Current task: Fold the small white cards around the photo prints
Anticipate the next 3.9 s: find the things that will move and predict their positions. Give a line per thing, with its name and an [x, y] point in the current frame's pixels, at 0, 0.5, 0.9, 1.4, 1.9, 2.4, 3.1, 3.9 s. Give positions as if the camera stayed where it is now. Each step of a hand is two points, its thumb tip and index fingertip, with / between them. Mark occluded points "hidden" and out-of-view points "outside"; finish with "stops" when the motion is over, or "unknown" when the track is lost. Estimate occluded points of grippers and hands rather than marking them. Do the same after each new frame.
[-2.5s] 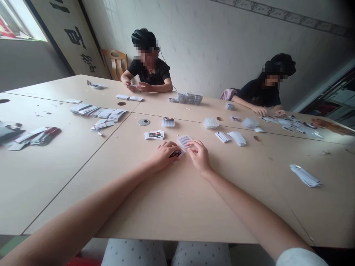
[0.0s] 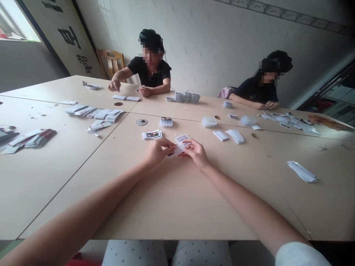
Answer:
white folding card with dark photo: [176, 151] [178, 152] [177, 152] [179, 151] [179, 149] [182, 152] [183, 152] [180, 150]
right hand: [184, 148]/[183, 142] [181, 148]/[182, 151] [181, 148]/[182, 151] [184, 145]/[184, 148] [183, 147]/[183, 149] [187, 143]/[188, 145] stops

